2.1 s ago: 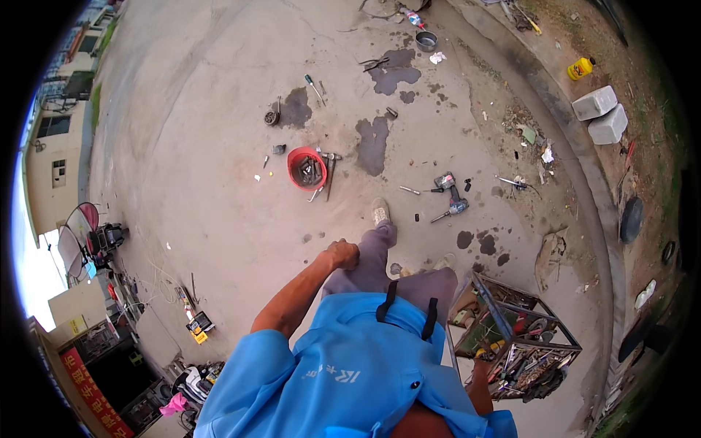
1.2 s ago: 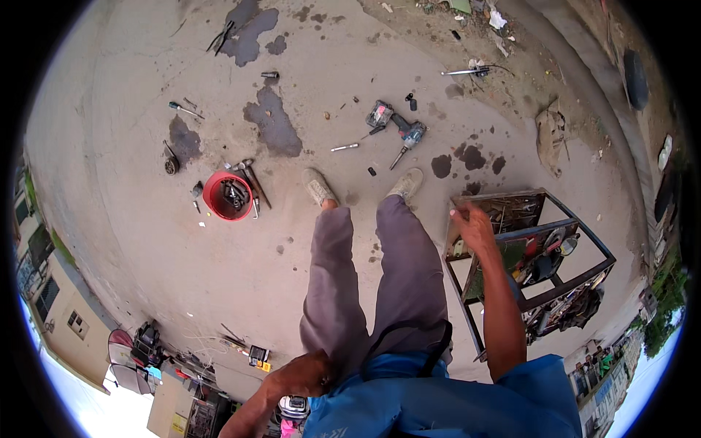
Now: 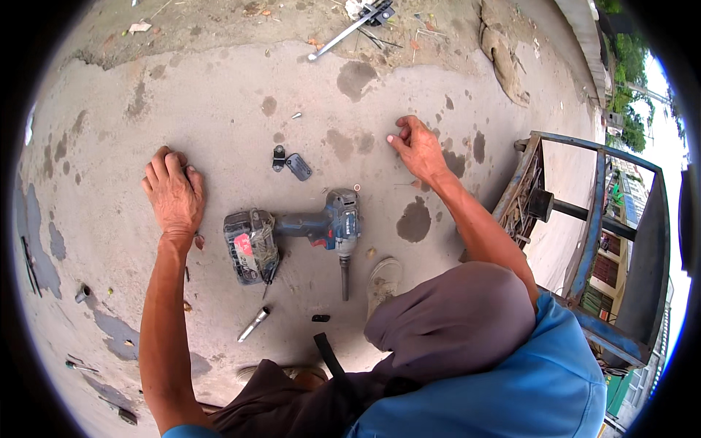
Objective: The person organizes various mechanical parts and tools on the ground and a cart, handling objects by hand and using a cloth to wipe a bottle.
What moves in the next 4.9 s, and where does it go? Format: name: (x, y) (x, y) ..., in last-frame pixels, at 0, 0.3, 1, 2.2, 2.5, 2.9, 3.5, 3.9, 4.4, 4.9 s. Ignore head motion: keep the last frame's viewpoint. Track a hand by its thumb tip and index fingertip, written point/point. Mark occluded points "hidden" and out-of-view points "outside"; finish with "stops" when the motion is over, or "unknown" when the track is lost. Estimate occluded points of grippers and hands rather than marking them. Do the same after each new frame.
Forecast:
blue cordless impact wrench: (302, 226) (302, 226) (302, 226) (302, 226) (302, 226) (298, 231) (302, 290) (307, 280) stops
small silver bolt: (297, 115) (297, 115) (306, 146) (300, 149) stops
small silver washer: (357, 187) (357, 187) (357, 187) (357, 187) (357, 187) (357, 187) (357, 187) (361, 182) (337, 176) (309, 166)
right hand: (398, 138)/(402, 127) (342, 125)/(336, 116) (311, 150)/(306, 139) (326, 180)/(323, 172) (316, 196)/(317, 179) (307, 244)/(300, 215) (307, 301)/(294, 279) (359, 188)/(364, 180) (341, 180)/(343, 172) (315, 172)/(318, 165)

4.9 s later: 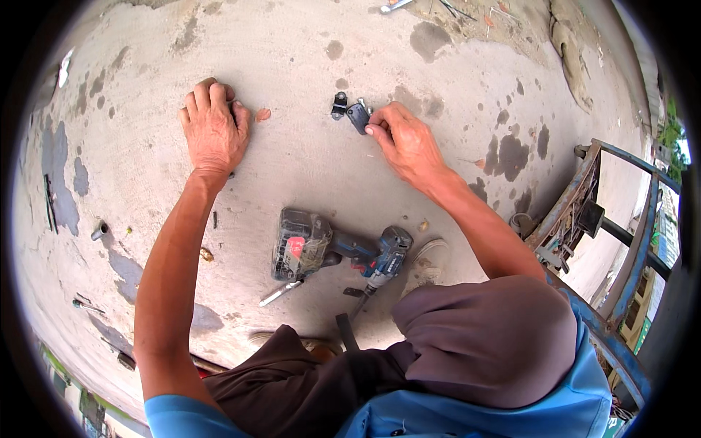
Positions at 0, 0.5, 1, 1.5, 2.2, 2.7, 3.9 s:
blue cordless impact wrench: (350, 246) (350, 246) (350, 246) (350, 246) (299, 219) (250, 186) (233, 190)
small silver bolt: (363, 103) (357, 99) (384, 114) (408, 129) (432, 153) hidden hidden
left hand: (235, 103)/(226, 96) (230, 106)/(226, 95) (213, 177)/(212, 160) (268, 220)/(260, 186) (259, 224)/(274, 180) (186, 201)/(191, 160) (210, 173)/(210, 140)
right hand: (375, 130)/(379, 122) (368, 105)/(365, 96) (388, 128)/(381, 120) (408, 132)/(405, 121) (446, 145)/(423, 144) (506, 202)/(496, 191) unknown

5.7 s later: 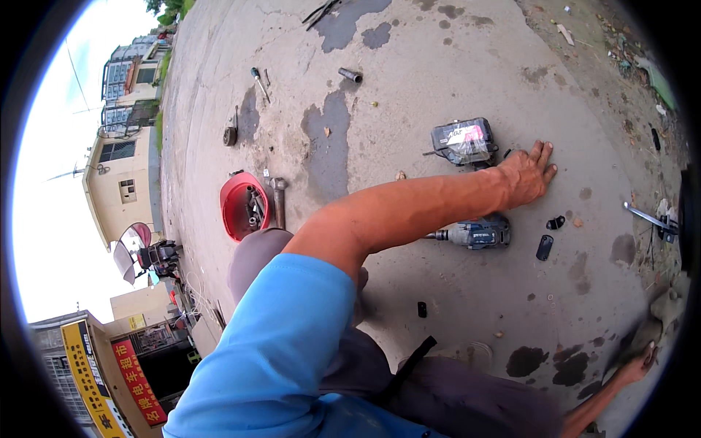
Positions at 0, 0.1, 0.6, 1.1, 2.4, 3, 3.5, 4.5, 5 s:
large tan cloth: hidden (641, 319) (568, 328) (566, 300) (564, 311) (550, 313) (520, 328) stops
black metal clamp bracket: (555, 222) (555, 222) (555, 222) (555, 222) (555, 222) (555, 222) (528, 252) (605, 220) hidden
left hand: (532, 179)/(551, 162) (526, 179)/(547, 161) (531, 259)/(548, 240) (271, 98)/(273, 93) (231, 163)/(225, 164) (376, 115)/(378, 70) (416, 254)/(434, 224) (414, 282)/(432, 281) (412, 307)/(419, 306)

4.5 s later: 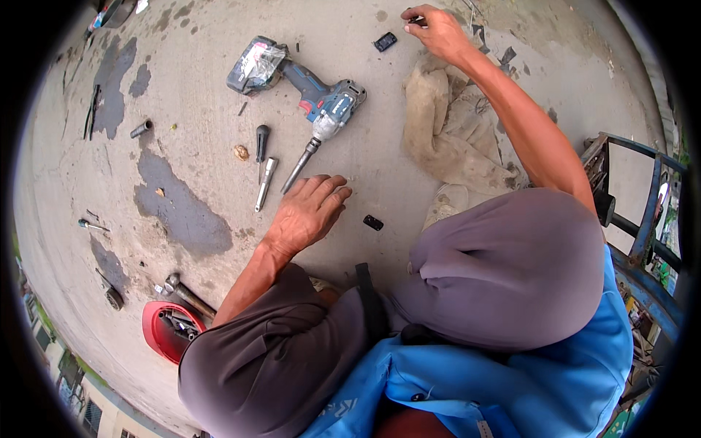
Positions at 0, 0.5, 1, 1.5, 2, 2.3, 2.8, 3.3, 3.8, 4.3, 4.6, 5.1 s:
red hard hat filled with sockets: (172, 332) (172, 332) (172, 332) (172, 332) (172, 332) (172, 332) (172, 332) (172, 332) (185, 330) (133, 229) (123, 137) (122, 114)
large tan cloth: (451, 129) (451, 129) (451, 129) (432, 117) (386, 107) (318, 148) (349, 113) (375, 138) (383, 133) (386, 112) (379, 113) (348, 106)
wooden-handled hammer: (192, 298) (192, 298) (192, 298) (192, 298) (192, 298) (192, 298) (192, 298) (192, 298) (192, 298) (190, 236) (186, 144) (174, 115)
long dark socket extension: hidden hidden hidden hidden hidden hidden hidden hidden hidden (205, 236) (239, 119) (239, 119)
thick grey deep socket: (141, 129) (141, 129) (141, 129) (141, 129) (147, 129) (283, 139) (391, 139) (166, 293) hidden hidden hidden hidden
black rectangular reservoir cover: (384, 42) (394, 66) (399, 8) (399, 8) (399, 8) hidden hidden hidden hidden hidden hidden hidden
small black plate: (373, 222) (371, 221) (361, 40) hidden hidden hidden hidden hidden hidden hidden hidden hidden
left hand: (337, 208)/(346, 187) (363, 236)/(366, 228) (377, 72)/(367, 51) (221, 174)/(207, 162) (151, 137)/(148, 126) (288, 150)/(277, 135) (386, 157)/(378, 134) (182, 283)/(163, 284) (212, 348)/(209, 341) (165, 246)/(164, 239) (147, 145)/(152, 140) (229, 319)/(212, 322)
right hand: (413, 26)/(411, 15) (408, 71)/(408, 61) outside (437, 113)/(441, 93) (470, 85)/(447, 77) (403, 104)/(376, 106) (417, 104)/(397, 102) (413, 105)/(406, 104) (424, 103)/(415, 105) (430, 99)/(422, 98) (434, 101)/(423, 104) (420, 114)/(403, 116)

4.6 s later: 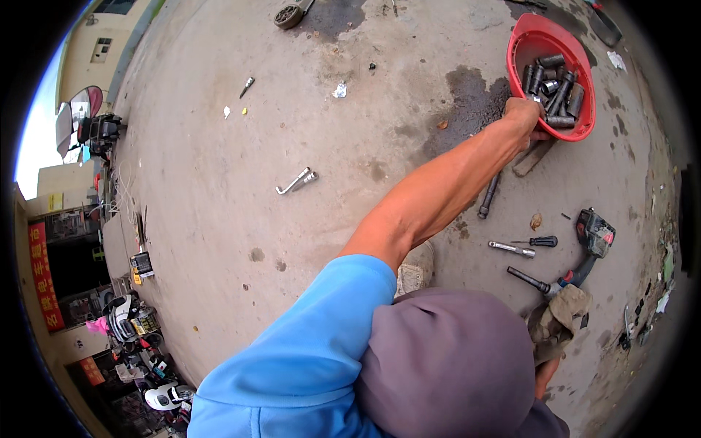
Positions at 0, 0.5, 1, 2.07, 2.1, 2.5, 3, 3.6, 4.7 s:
red hard hat filled with sockets: (551, 79) (577, 91) stops
large tan cloth: (558, 323) (573, 314) (553, 332) (571, 330) (570, 330) (569, 336) (559, 345) (558, 338) (543, 350)
wooden-handled hammer: (538, 152) (570, 147) stops
silver L-shaped socket wrench: (297, 182) (307, 171) (548, 122) hidden hidden hidden (610, 218) (508, 237) (532, 246)
long chrome socket: (512, 249) (512, 249) (512, 249) (512, 249) (512, 249) (512, 249) (512, 249) (510, 247) (594, 111)
long dark socket extension: (489, 196) (489, 196) (489, 196) (524, 284) (525, 286) (533, 319) (598, 222) hidden hidden
left hand: (542, 109)/(542, 111) (317, 181)/(307, 159) (523, 119)/(518, 105) (527, 321)/(536, 310) (527, 322)/(537, 310) (525, 333)/(544, 310) (601, 212)/(586, 193) (520, 252)/(527, 244) (532, 285)/(546, 259)
right hand: (555, 346)/(550, 337) (552, 344)/(548, 330) (549, 342)/(546, 327) (547, 324)/(547, 306) (547, 325)/(546, 307) (543, 333)/(546, 320) (570, 358)/(566, 340) (561, 344)/(553, 326) (550, 374)/(557, 374)

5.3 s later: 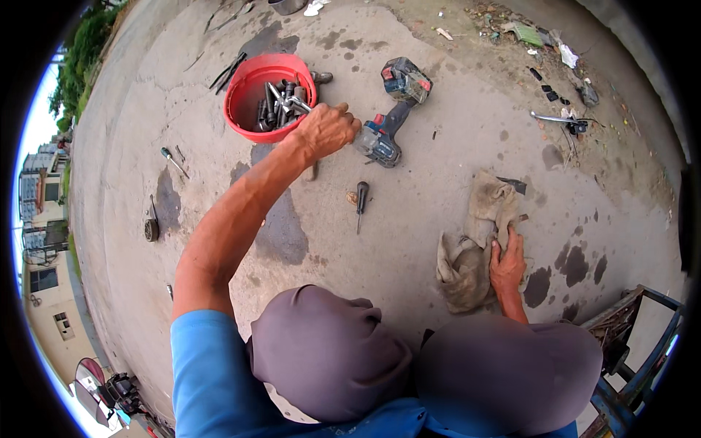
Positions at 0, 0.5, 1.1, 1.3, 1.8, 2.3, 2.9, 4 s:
blue cordless impact wrench: (395, 118) (354, 89) stops
large tan cloth: (479, 243) (477, 245) (453, 231) (451, 237) (461, 214) stops
black-handled screwdriver: (361, 201) (359, 202) (417, 216) (370, 183) (388, 191) (408, 224) (474, 181) (526, 193)
silver L-shaped socket wrench: (301, 106) (302, 199) (408, 237) (371, 213) (393, 215) (426, 251) (479, 184) (524, 198)
left hand: (347, 134)/(344, 128) (360, 182)/(350, 169) (423, 206)/(418, 193) (372, 163)/(372, 153) (380, 172)/(387, 162) (429, 206)/(425, 197) (372, 226)/(367, 214) (189, 302)/(178, 298)
right hand: (498, 243)/(511, 226) (499, 242)/(512, 226) (435, 238)/(444, 216) (447, 238)/(454, 216) (435, 201)/(437, 184) (422, 231)/(422, 222) (475, 195)/(483, 201) (519, 204)/(525, 213)

